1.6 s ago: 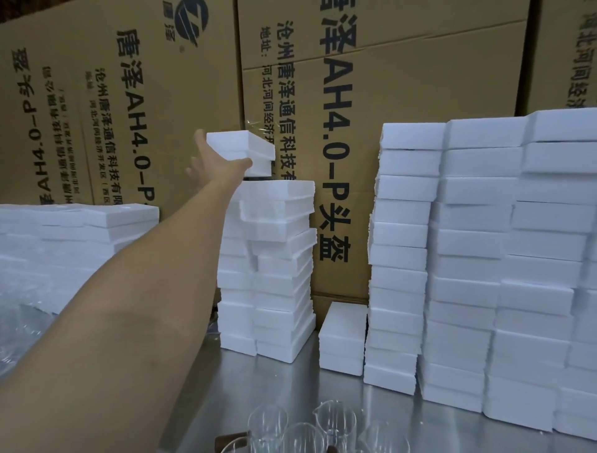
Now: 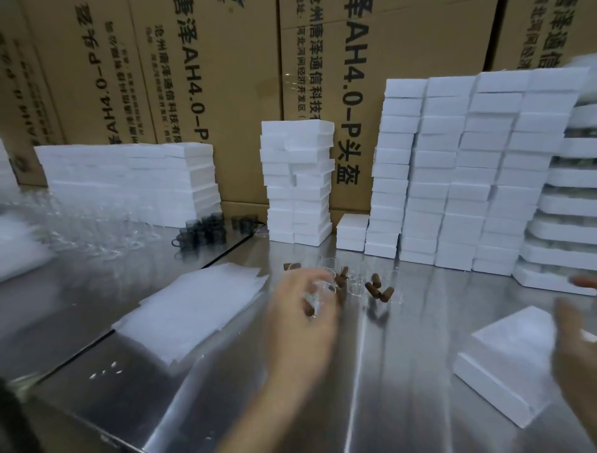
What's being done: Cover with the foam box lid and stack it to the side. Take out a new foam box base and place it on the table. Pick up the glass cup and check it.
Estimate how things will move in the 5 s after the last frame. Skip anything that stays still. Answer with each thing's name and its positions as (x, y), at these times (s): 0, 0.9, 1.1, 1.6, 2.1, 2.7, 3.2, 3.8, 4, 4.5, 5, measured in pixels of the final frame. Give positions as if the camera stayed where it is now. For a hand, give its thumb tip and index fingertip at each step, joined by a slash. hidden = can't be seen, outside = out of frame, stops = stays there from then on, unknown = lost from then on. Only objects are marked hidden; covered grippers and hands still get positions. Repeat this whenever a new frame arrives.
clear bubble wrap sheet: (191, 308) (224, 249) (288, 256) (382, 400) (366, 398) (358, 386) (358, 394) stops
glass cup with wooden handle: (394, 288) (394, 288) (394, 288) (394, 288) (395, 286) (431, 282) (413, 263) (410, 244) (409, 273) stops
left hand: (335, 294)/(340, 278) (212, 252)/(215, 275) (282, 279)/(298, 271) (384, 400)/(384, 385) (402, 388)/(381, 373) (412, 374)/(390, 376) (418, 349)/(394, 348) (405, 311)/(388, 257) (420, 333)/(396, 261) (413, 314)/(403, 275) (410, 326)/(398, 271)
right hand: (576, 290)/(564, 278) (400, 362)/(398, 332) (401, 363)/(401, 342) (426, 343)/(413, 339) (382, 290)/(383, 302) (439, 310)/(427, 315) (439, 301)/(430, 296) (455, 288)/(440, 289) (467, 279)/(431, 308) (468, 284)/(433, 302) (408, 324)/(430, 278)

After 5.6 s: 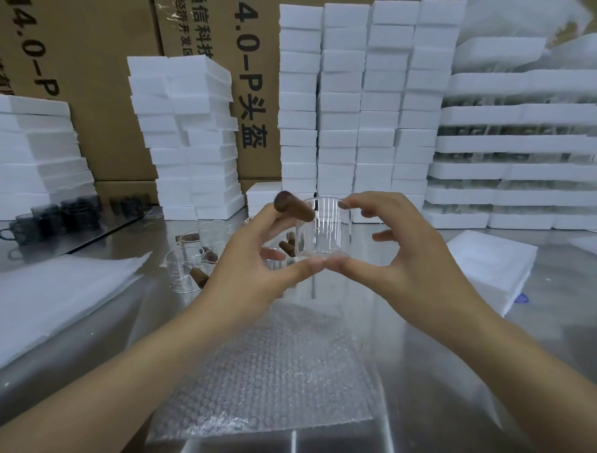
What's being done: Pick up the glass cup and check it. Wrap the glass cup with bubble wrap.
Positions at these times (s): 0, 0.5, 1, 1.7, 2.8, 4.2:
clear bubble wrap sheet: (272, 372) (272, 372) (272, 372) (272, 372) (300, 312) (342, 252)
glass cup with wooden handle: (323, 227) (327, 239) (319, 242) (355, 201) (337, 272) (315, 244)
left hand: (329, 260)/(310, 202) (321, 266)/(312, 208) (328, 271)/(319, 207) (336, 280)/(319, 277) (309, 237)/(315, 235) (317, 252)/(292, 193)
right hand: (330, 257)/(341, 202) (330, 267)/(342, 201) (324, 271)/(334, 212) (372, 224)/(368, 229) (340, 268)/(341, 266) (354, 274)/(339, 259)

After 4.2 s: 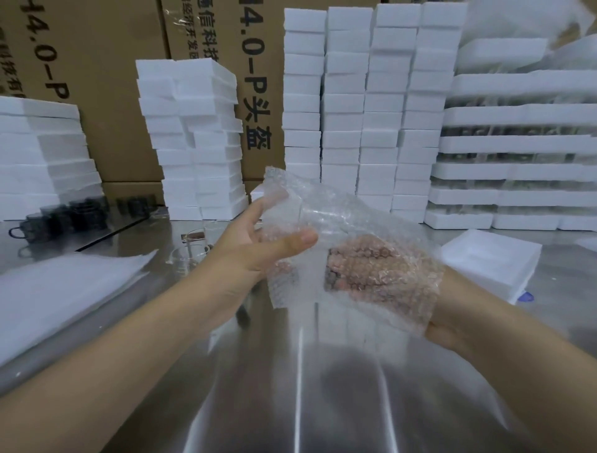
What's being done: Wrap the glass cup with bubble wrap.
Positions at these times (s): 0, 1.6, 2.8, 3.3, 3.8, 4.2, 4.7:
clear bubble wrap sheet: (345, 248) (343, 243) (326, 236) (313, 246) (320, 248) (313, 249) (309, 249)
glass cup with wooden handle: (319, 238) (302, 234) (311, 246) (306, 252) (311, 250) (308, 249) (303, 248)
left hand: (321, 244)/(296, 189) (292, 214)/(299, 215) (311, 223)/(317, 229) (311, 224)/(321, 235) (312, 226)/(328, 236) (311, 219)/(328, 233) (306, 214)/(327, 229)
right hand: (358, 269)/(343, 255) (367, 249)/(353, 239) (360, 236)/(379, 221) (327, 249)/(319, 242) (333, 241)/(342, 220) (317, 269)/(322, 248) (314, 269)/(327, 228)

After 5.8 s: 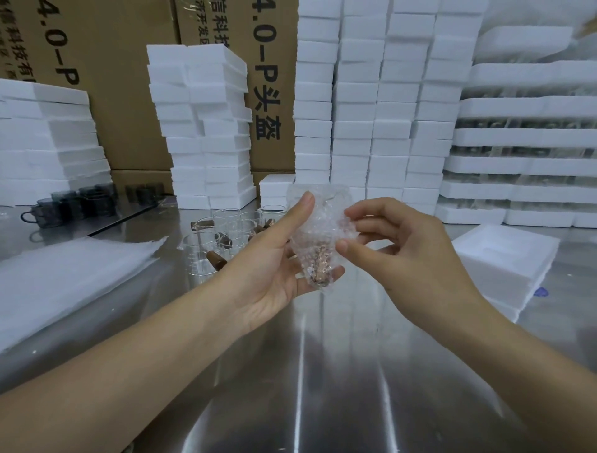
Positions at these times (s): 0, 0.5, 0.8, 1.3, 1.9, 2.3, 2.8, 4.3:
white foam box base: (506, 254) (506, 254) (506, 254) (506, 254) (343, 260) (338, 312) (343, 313) (351, 305)
clear bubble wrap sheet: (320, 232) (316, 226) (323, 228) (299, 221) (279, 195) (320, 256) (330, 263) (330, 276)
glass cup with wooden handle: (319, 230) (317, 226) (318, 231) (290, 225) (272, 200) (310, 257) (320, 263) (321, 277)
left hand: (317, 198)/(338, 215) (319, 204)/(322, 217) (331, 228)/(318, 209) (322, 216)/(314, 220) (296, 183)/(278, 180) (346, 272)/(311, 231) (356, 275)/(325, 240) (315, 229)/(338, 216)
right hand: (340, 243)/(345, 219) (324, 248)/(344, 227) (345, 239)/(350, 264) (405, 238)/(416, 203) (385, 265)/(367, 242) (385, 324)/(380, 308) (389, 326)/(379, 311) (357, 275)/(353, 268)

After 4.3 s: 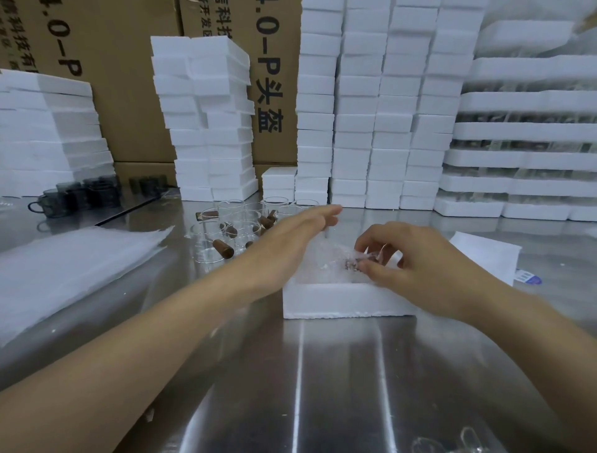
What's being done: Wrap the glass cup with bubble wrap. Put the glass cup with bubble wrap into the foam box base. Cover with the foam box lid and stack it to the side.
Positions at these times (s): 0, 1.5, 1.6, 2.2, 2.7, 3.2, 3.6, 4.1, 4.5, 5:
white foam box base: (349, 290) (349, 290) (349, 290) (349, 290) (349, 290) (349, 290) (349, 290) (349, 290) (349, 290) (358, 302)
white foam box lid: (483, 259) (483, 259) (476, 270) (384, 188) (384, 219) (363, 229) (365, 220) (370, 237) (374, 254) (387, 262)
clear bubble wrap sheet: (334, 261) (341, 265) (341, 265) (341, 265) (341, 265) (341, 265) (336, 266) (340, 271) hidden hidden
left hand: (319, 217)/(341, 206) (336, 255)/(336, 248) (336, 247)/(336, 246) (340, 220)/(302, 120) (357, 234)/(330, 162) (345, 220)/(327, 200) (337, 204)/(327, 204) (350, 221)/(335, 208) (356, 252)/(342, 220) (351, 267)/(347, 228)
right hand: (360, 262)/(355, 255) (424, 269)/(416, 251) (435, 256)/(422, 240) (433, 197)/(411, 174) (417, 192)/(397, 195) (413, 216)/(403, 225) (354, 259)/(359, 265) (368, 266)/(361, 250) (406, 223)/(390, 235) (388, 238)/(385, 234)

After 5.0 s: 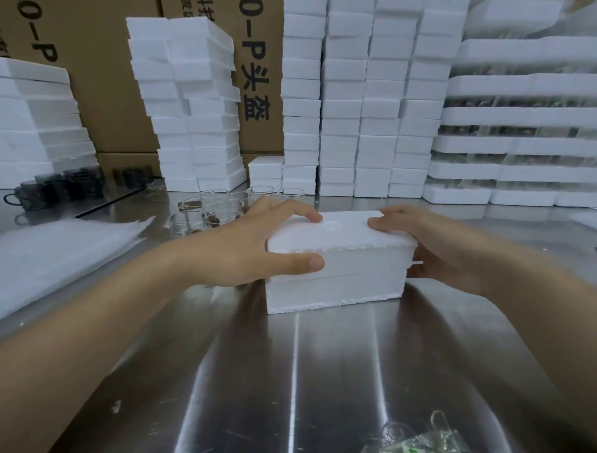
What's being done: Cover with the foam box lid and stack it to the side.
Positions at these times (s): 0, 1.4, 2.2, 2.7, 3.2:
white foam box base: (336, 290) (335, 286) (308, 222) (338, 198) hidden
white foam box lid: (340, 243) (341, 244) (338, 186) (336, 147) hidden
left hand: (326, 253)/(325, 214) (301, 227)/(311, 236) (293, 134)/(241, 122) (336, 125)/(308, 118) unknown
right hand: (368, 224)/(367, 220) (372, 229)/(374, 246) (370, 196)/(364, 190) (351, 166)/(363, 158) unknown

